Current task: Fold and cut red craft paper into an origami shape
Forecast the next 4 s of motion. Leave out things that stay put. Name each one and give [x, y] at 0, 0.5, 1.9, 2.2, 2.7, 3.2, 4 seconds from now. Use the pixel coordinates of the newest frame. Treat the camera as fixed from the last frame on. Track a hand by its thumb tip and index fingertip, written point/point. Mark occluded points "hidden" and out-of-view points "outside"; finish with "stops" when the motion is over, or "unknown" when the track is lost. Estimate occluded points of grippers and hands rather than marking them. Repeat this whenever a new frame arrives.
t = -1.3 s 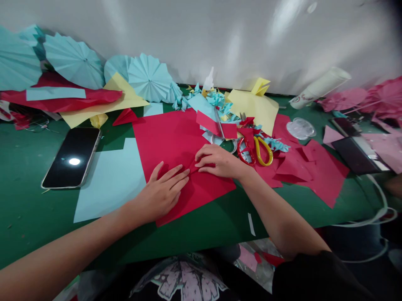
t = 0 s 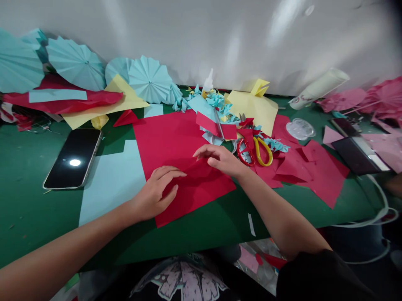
left hand: [176, 184]/[186, 177] [178, 188]/[190, 183] [186, 196]/[192, 183] stops
right hand: [201, 161]/[194, 158] [196, 162]/[193, 160] [192, 161]/[197, 161] [194, 158]/[197, 158] [196, 166]/[198, 160] [198, 175]/[198, 163] [193, 162]/[195, 163]

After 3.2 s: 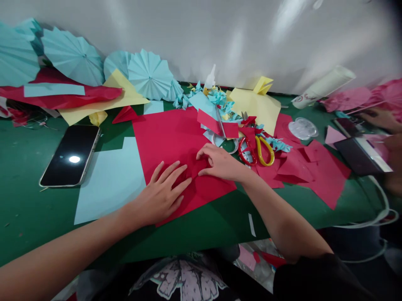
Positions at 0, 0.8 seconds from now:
right hand: [198, 174]/[198, 161] [193, 161]/[196, 162]

